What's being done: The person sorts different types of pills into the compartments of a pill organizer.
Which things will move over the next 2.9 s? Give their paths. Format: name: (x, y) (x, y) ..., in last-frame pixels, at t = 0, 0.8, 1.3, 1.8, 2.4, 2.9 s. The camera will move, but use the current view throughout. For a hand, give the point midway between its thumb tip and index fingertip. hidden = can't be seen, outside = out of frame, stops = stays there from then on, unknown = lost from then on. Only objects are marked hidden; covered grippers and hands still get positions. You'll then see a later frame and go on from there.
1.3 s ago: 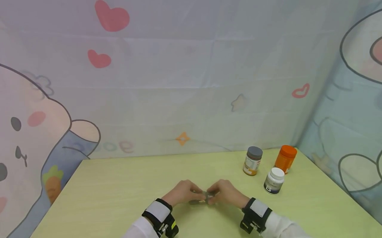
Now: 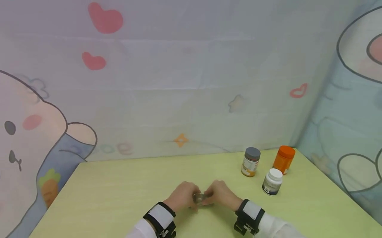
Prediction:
left hand: (204, 196) (198, 198) (200, 184) (194, 182) (196, 197) (196, 198)

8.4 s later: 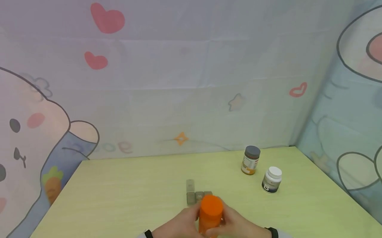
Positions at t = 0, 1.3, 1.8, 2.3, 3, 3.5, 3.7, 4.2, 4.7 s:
orange pill bottle: (209, 221) (213, 233) stops
orange bottle cap: (212, 205) (215, 225) (213, 230) stops
left hand: (219, 214) (220, 224) unknown
right hand: (209, 206) (207, 214) (206, 219) (209, 217) (210, 217) (214, 215) (221, 217) (207, 217) (216, 216)

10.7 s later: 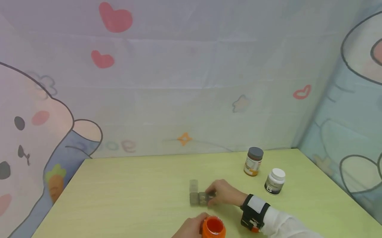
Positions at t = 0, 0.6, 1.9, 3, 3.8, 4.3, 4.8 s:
orange pill bottle: (213, 229) (187, 183) (182, 194) (187, 192) stops
left hand: (220, 219) (196, 181) (185, 187) (187, 183) (191, 181) stops

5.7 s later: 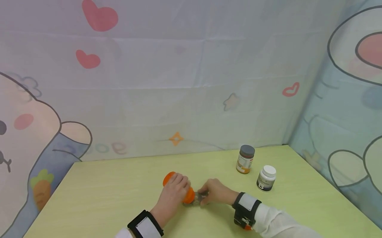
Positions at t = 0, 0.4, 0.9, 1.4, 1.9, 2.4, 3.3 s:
orange pill bottle: (180, 189) (181, 187) (181, 192) (175, 187) (173, 178) (180, 193) hidden
left hand: (189, 180) (190, 181) (183, 181) (178, 180) (181, 177) (192, 190) unknown

